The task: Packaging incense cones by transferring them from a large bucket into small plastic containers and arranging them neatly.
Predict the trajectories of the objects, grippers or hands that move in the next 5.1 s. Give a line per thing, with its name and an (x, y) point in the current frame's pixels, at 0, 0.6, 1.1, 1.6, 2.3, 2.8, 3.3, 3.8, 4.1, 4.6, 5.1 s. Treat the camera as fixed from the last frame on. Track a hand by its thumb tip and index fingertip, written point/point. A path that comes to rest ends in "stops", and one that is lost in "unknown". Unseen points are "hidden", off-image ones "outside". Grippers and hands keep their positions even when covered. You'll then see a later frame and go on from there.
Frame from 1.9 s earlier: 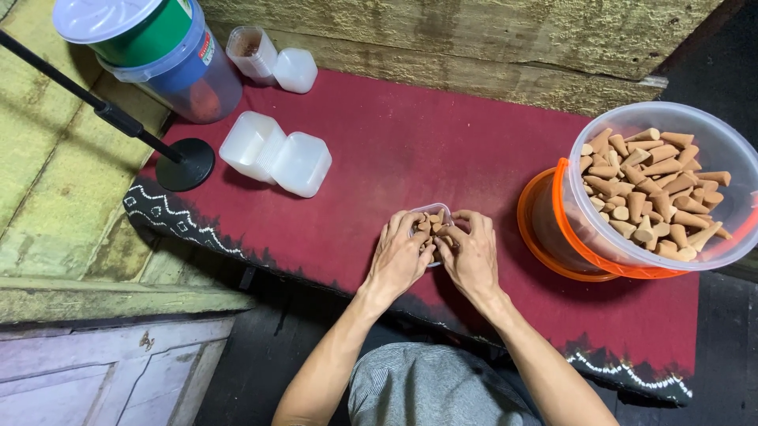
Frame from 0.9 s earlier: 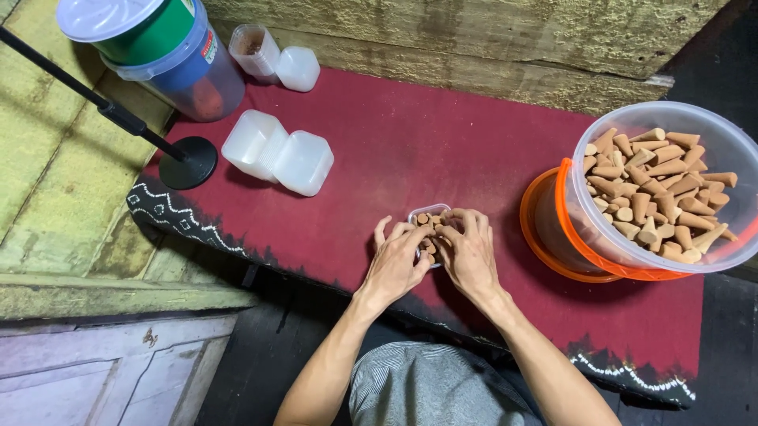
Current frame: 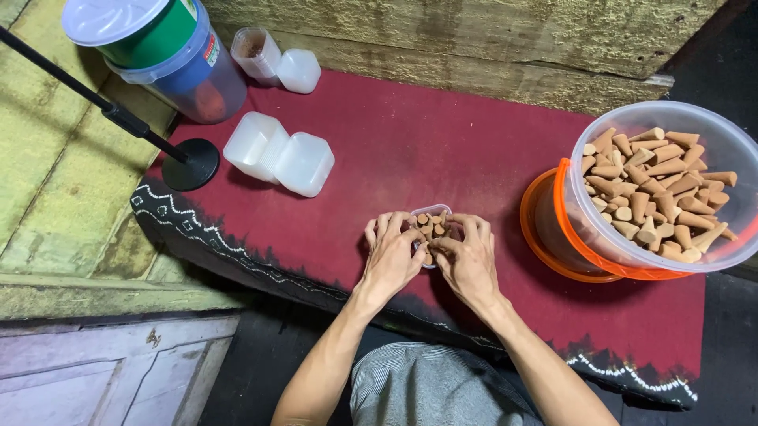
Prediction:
right hand: (436, 255)/(435, 250) (440, 254)/(433, 248) (434, 254)/(434, 246) (437, 256)/(437, 247) (435, 252)/(440, 247) (450, 242)/(450, 238) (452, 251)/(448, 249) (442, 254)/(441, 254) (441, 256)/(441, 256) (444, 258)/(445, 250) (441, 257)/(449, 249)

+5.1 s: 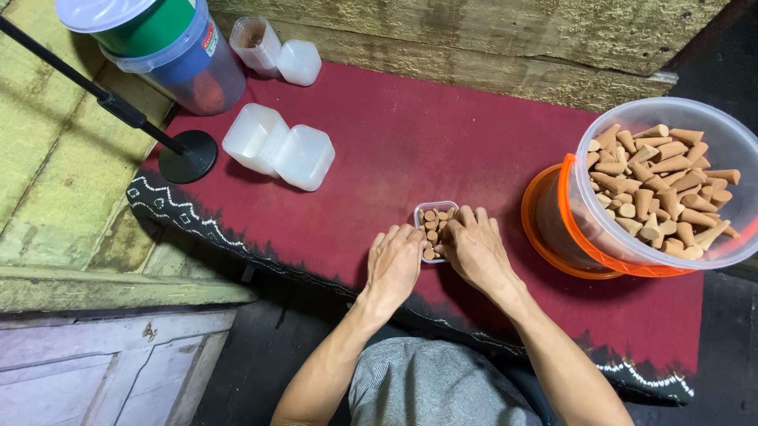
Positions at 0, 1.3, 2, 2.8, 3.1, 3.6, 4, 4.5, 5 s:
brown incense cone: hidden (444, 239) (505, 245) hidden hidden hidden hidden hidden hidden
brown incense cone: hidden hidden hidden hidden hidden hidden (663, 182) (490, 244) (438, 245)
left hand: (426, 241)/(422, 243) (428, 242)/(427, 241) (506, 253)/(510, 242) (609, 163)/(619, 154) (592, 144)/(593, 144) (601, 152)/(616, 135) (646, 184)/(653, 175) (493, 251)/(488, 238) (423, 243)/(425, 235)
right hand: (443, 253)/(451, 245) (459, 239)/(456, 228) (501, 257)/(500, 244) (683, 184)/(696, 171) (666, 156)/(656, 146) (672, 148)/(655, 144) (671, 185)/(666, 162) (492, 262)/(485, 243) (442, 255)/(443, 239)

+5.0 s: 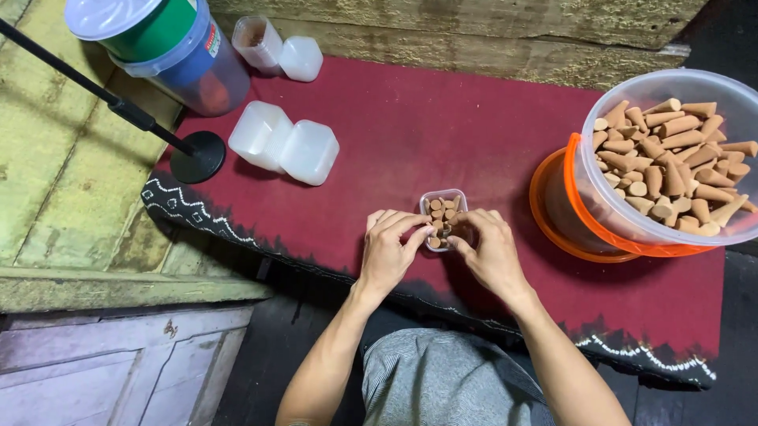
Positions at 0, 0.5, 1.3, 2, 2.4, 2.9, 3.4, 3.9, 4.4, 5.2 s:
left hand: (429, 229)/(431, 221) (432, 230)/(432, 223) (428, 226)/(428, 218) (435, 221)/(437, 216) (432, 237)/(430, 230) (431, 233)/(430, 231) (428, 227)/(427, 226) (438, 231)/(436, 226) (440, 238)/(436, 231) (436, 245)/(437, 233)
right hand: (450, 241)/(450, 225) (466, 238)/(466, 226) (462, 237)/(462, 226) (478, 233)/(482, 222) (479, 248)/(484, 234) (453, 234)/(453, 221) (442, 234)/(442, 223) (454, 241)/(459, 237) (452, 242)/(453, 234) (446, 245)/(455, 238)

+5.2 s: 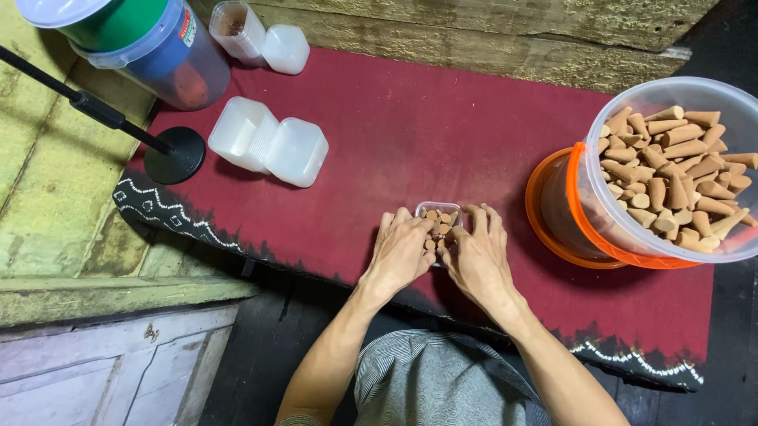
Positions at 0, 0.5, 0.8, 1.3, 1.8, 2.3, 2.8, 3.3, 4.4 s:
left hand: (430, 252)/(431, 239) (426, 252)/(431, 237) (425, 252)/(432, 235) (428, 253)/(433, 235) (421, 254)/(425, 238) (443, 282)/(437, 248) (429, 270)/(425, 245) (423, 261)/(420, 249) (422, 261)/(424, 256)
right hand: (441, 252)/(450, 245) (442, 253)/(450, 244) (443, 256)/(450, 247) (443, 255)/(446, 247) (446, 254)/(450, 243) (449, 267)/(452, 255) (436, 269)/(442, 248) (437, 270)/(445, 244) (455, 250)/(457, 246)

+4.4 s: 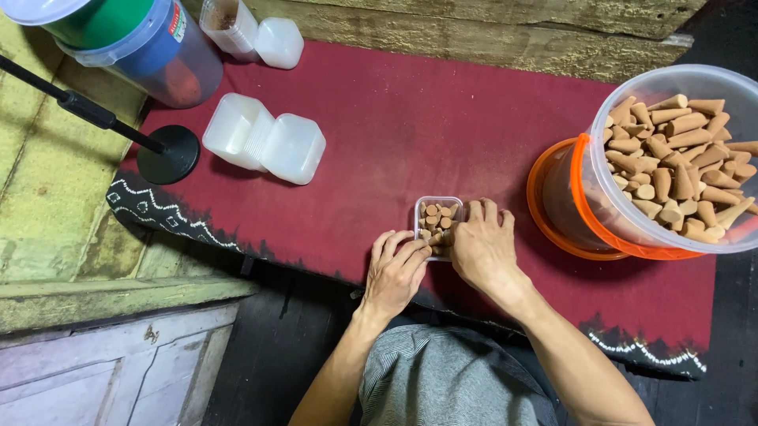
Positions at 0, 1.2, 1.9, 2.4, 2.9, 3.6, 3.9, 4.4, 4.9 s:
brown incense cone: (448, 237) hidden (518, 245) stops
left hand: (426, 256)/(428, 252) (446, 263)/(434, 244) (444, 263)/(439, 251) (437, 259)/(430, 243) (422, 259)/(419, 246) (426, 259)/(423, 252) (434, 262)/(429, 253) (442, 272)/(437, 247) (634, 257)/(627, 239)
right hand: (458, 244)/(460, 240) (480, 243)/(485, 235) (458, 257)/(456, 249) (455, 251)/(453, 252) (431, 252)/(428, 250) (442, 257)/(440, 252) (476, 255)/(477, 250) (555, 274)/(559, 265) (688, 236)/(704, 226)

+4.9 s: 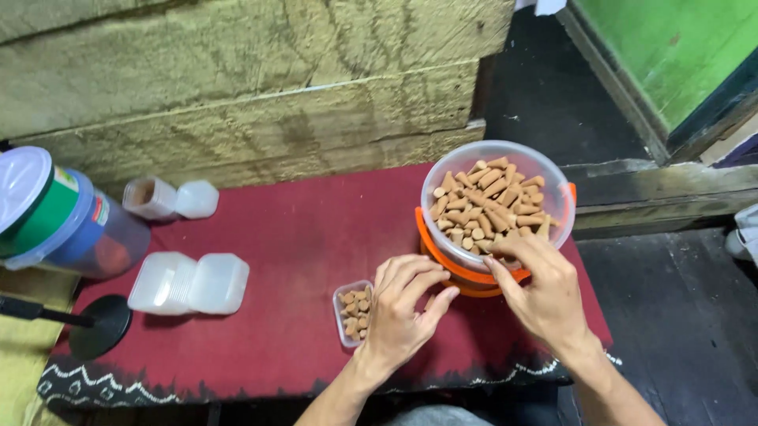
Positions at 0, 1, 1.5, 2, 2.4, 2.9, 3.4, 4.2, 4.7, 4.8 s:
pale tan incense cone: hidden hidden (464, 253) (372, 318) (344, 326) (346, 333) (343, 335) hidden hidden hidden
left hand: (456, 288)/(446, 276) (475, 233)/(483, 214) (459, 261)/(457, 250) (371, 324)/(364, 314) (343, 336)/(330, 323) (360, 357)/(345, 331) (366, 360)/(352, 327) (355, 353)/(351, 331) stops
right hand: (489, 260)/(493, 250) (481, 227)/(487, 221) (477, 254)/(467, 240) (377, 325)/(370, 318) (347, 337)/(339, 320) (348, 335)/(348, 328) (344, 340)/(340, 333) stops

